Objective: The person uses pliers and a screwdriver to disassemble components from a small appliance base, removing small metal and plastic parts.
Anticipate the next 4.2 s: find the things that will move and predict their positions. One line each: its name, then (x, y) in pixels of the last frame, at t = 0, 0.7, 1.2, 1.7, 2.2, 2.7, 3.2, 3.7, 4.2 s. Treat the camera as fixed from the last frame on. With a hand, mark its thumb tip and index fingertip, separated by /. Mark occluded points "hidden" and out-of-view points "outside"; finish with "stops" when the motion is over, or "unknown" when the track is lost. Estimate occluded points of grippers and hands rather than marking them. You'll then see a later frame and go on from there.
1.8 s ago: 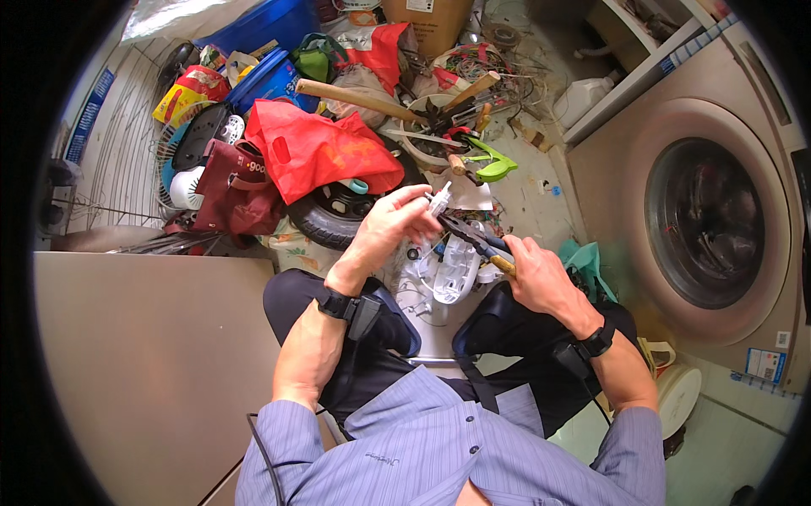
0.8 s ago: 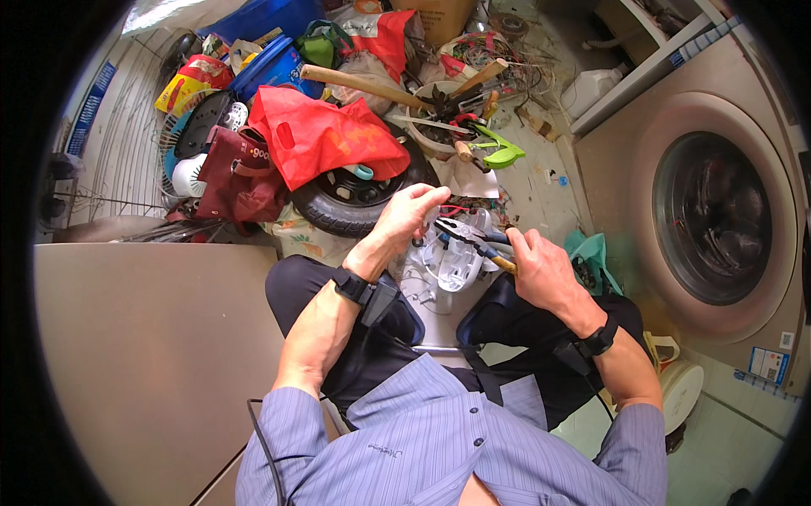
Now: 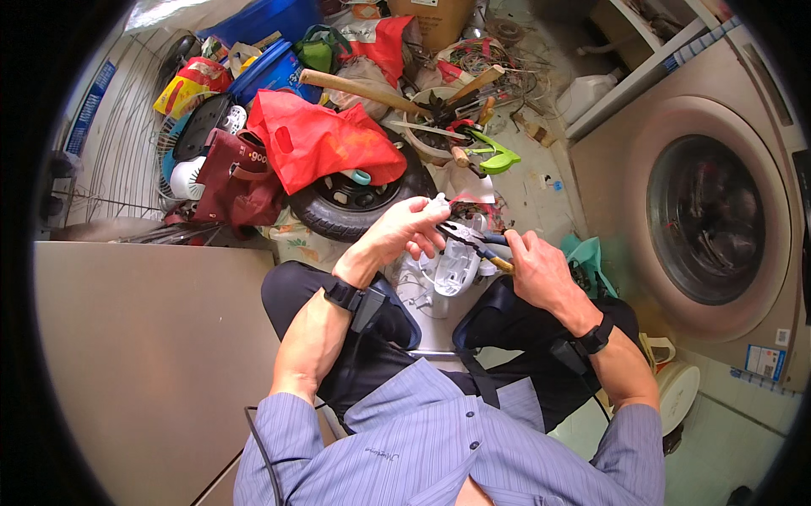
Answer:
pliers with blue and yellow handles: (475, 242) (475, 248) (479, 243) (475, 241) (464, 230) (544, 189) (504, 222) (540, 189) (487, 183)
round white plastic timer mechanism: (438, 206) (430, 203) (425, 202) (423, 200) (418, 205) (428, 204) (439, 201) (437, 204) (413, 194)
short red wire: (438, 195) (428, 182) (448, 167) (420, 166) (428, 185) hidden hidden hidden hidden
left hand: (446, 207)/(442, 217) (411, 180)/(412, 182) (413, 182)/(435, 178) (404, 174)/(419, 176) (407, 172)/(422, 185) (409, 169)/(436, 183) (409, 167)/(445, 182) (398, 168)/(447, 183) (379, 164)/(418, 171)
right hand: (518, 262)/(513, 241) (514, 276)/(508, 252) (499, 277)/(495, 274) (501, 283)/(483, 262) (486, 274)/(479, 256) (514, 239)/(515, 218) (500, 239)/(500, 223) (520, 231)/(523, 210) (496, 229)/(498, 205)

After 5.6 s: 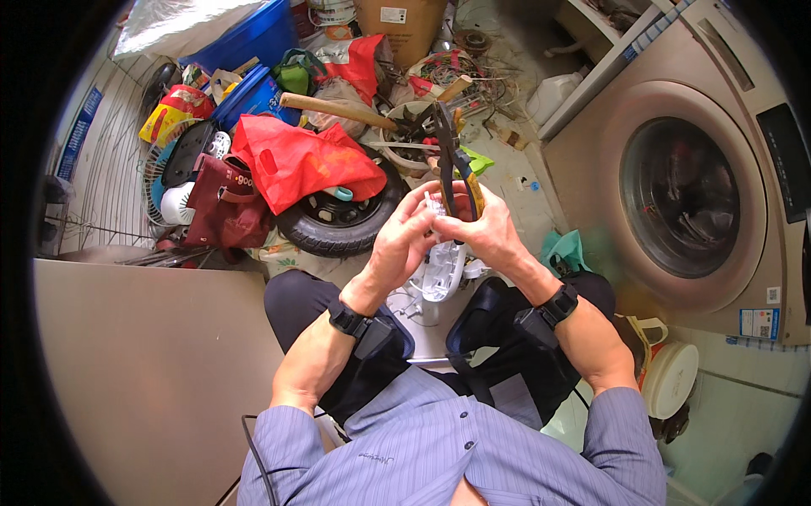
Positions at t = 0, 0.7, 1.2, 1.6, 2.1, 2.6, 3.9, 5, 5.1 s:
pliers with blue and yellow handles: (454, 162) (455, 167) (462, 174) (460, 179) (470, 182) (470, 172) (453, 183) (472, 165) (479, 164)
round white plastic timer mechanism: (435, 211) (427, 228) (425, 229) (422, 240) (422, 238) hidden (412, 223) (443, 243) (442, 244)
small clear plastic cover: hidden (453, 221) (457, 219) (450, 228) (448, 227) (207, 153) hidden hidden hidden
short red wire: hidden hidden hidden hidden hidden hidden (416, 161) (459, 195) (463, 195)
left hand: (427, 207)/(441, 184) (416, 212)/(439, 202) (407, 197)/(438, 205) (428, 214)/(442, 212) (436, 224)/(440, 223) (201, 159)/(210, 158) (395, 211)/(417, 184) (435, 228)/(447, 219) (434, 229)/(447, 219)
right hand: (438, 220)/(442, 189) (460, 217)/(452, 204) (470, 215)/(456, 206) (468, 222)/(458, 214) (481, 202)/(474, 201) (475, 191)/(470, 195) (455, 232)/(443, 226) (460, 217)/(456, 205) (462, 213)/(459, 201)

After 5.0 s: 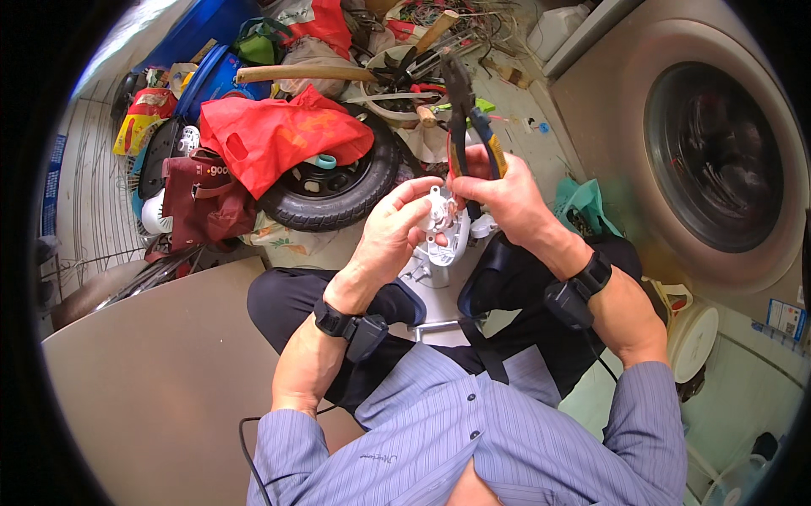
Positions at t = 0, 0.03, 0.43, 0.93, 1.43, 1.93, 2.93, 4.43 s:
pliers with blue and yellow handles: (465, 116) (473, 114) (483, 112) (505, 111) (527, 137) (467, 176) (453, 190) (461, 191)
round white plastic timer mechanism: (438, 213) (437, 214) (438, 230) (436, 217) (426, 199) (395, 177) (379, 169) (391, 200)
short red wire: (452, 154) (456, 155) (462, 151) (491, 146) (503, 155) (512, 164) stops
left hand: (427, 197)/(442, 182) (426, 198)/(441, 183) (449, 202)/(455, 202) (427, 186)/(450, 186) (410, 184)/(437, 161) (393, 187)/(399, 139) (392, 187)/(373, 134) (384, 191)/(403, 145)
right hand: (455, 182)/(450, 166) (458, 177)/(453, 161) (462, 171)/(459, 153) (487, 161)/(489, 152) (545, 165)/(544, 150) (491, 215)/(484, 208) (502, 211)/(489, 186) (495, 225)/(500, 220)

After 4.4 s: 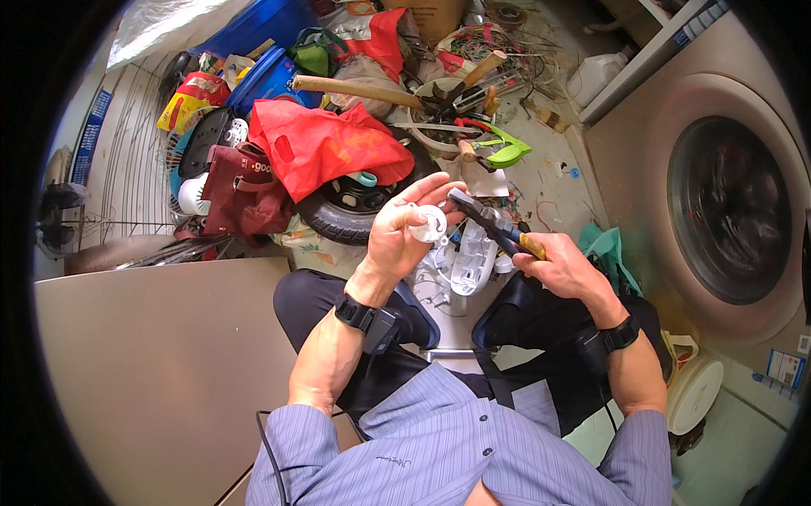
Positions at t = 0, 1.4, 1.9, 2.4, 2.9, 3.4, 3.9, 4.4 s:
pliers with blue and yellow handles: (493, 225) (482, 203) (498, 171) (499, 179) (501, 177) (501, 179) (502, 180) (510, 173)
round white plastic timer mechanism: (428, 224) (442, 227) (467, 220) (470, 232) (472, 235) (478, 238) (478, 243) (478, 234)
left hand: (424, 215)/(446, 174) (432, 215)/(452, 172) (454, 204)/(470, 189) (459, 214)/(473, 212) (460, 218)/(477, 216) (467, 225)/(474, 213) (475, 247)/(476, 215) (469, 231)/(473, 206)
right hand: (520, 260)/(526, 256) (492, 252)/(488, 243) (482, 227)/(481, 206) (487, 226)/(485, 217) (492, 226)/(491, 217) (492, 236)/(493, 218) (494, 239)/(495, 219) (500, 228)/(497, 213)

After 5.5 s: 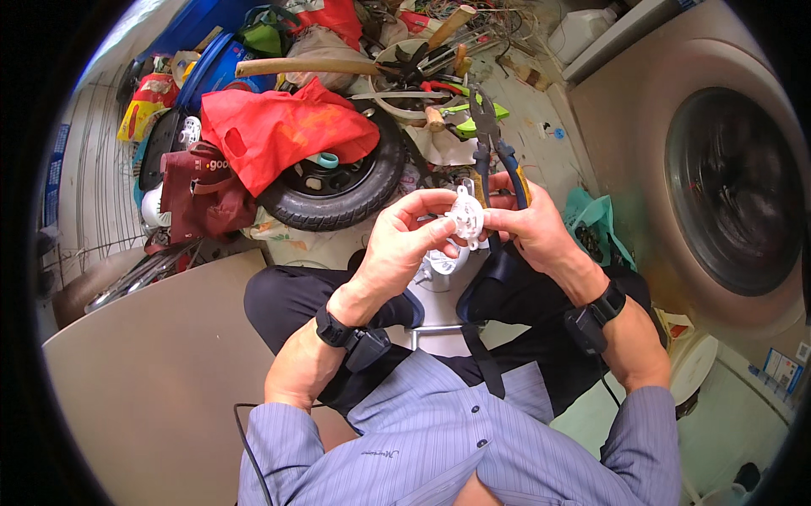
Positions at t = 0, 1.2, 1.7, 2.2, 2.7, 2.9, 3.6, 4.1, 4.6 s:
pliers with blue and yellow handles: (490, 143) (480, 139) (484, 150) (475, 148) (474, 146) (472, 150) (474, 146) (461, 168) (454, 181)
round white plastic timer mechanism: (465, 216) (450, 213) (454, 207) (454, 215) (447, 210) (448, 212) (453, 218) (451, 218) (445, 220)
left hand: (450, 222)/(457, 196) (434, 223)/(437, 214) (443, 217)/(442, 196) (445, 231)/(444, 211) (439, 218)/(443, 198) (440, 217)/(444, 199) (452, 229)/(444, 207) (451, 230)/(448, 207) (451, 226)/(453, 214)
right hand: (482, 215)/(482, 191) (470, 221)/(466, 177) (479, 211)/(473, 185) (469, 217)/(469, 190) (463, 220)/(469, 186) (464, 222)/(468, 189) (467, 217)/(470, 186) (465, 227)/(465, 210) (457, 230)/(462, 224)

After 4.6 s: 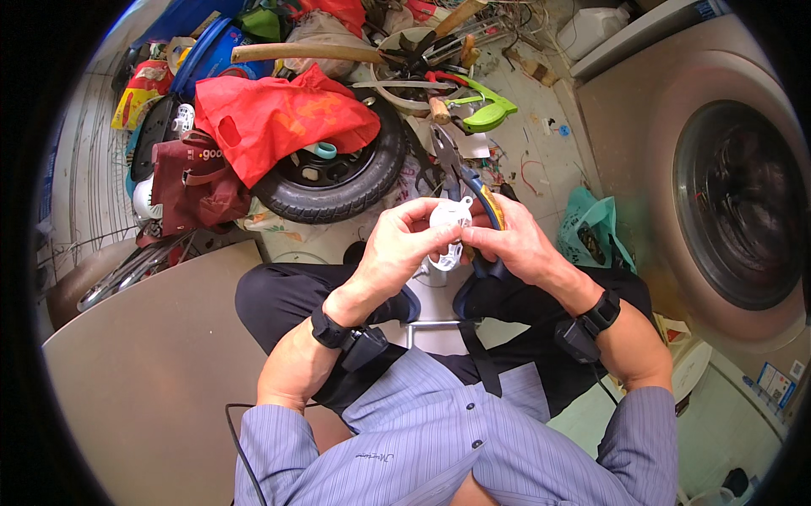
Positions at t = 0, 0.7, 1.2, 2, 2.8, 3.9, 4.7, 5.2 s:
pliers with blue and yellow handles: (461, 178) (461, 179) (467, 180) (480, 166) (434, 157) (604, 133) (609, 138) (653, 149)
round white plastic timer mechanism: (450, 219) (449, 220) (414, 189) (413, 181) (210, 207) hidden hidden hidden
left hand: (456, 225)/(457, 213) (457, 229)/(467, 218) (424, 194)/(430, 191) (419, 188)/(425, 182) (196, 203)/(205, 194) (342, 116)/(349, 119) (464, 186)/(464, 191) (471, 194)/(471, 193)
right hand: (462, 230)/(467, 223) (462, 237)/(464, 223) (499, 218)/(490, 182) (513, 206)/(497, 169) (461, 198)/(457, 186) (581, 180)/(560, 158) (591, 185)/(578, 175) (630, 179)/(618, 172)

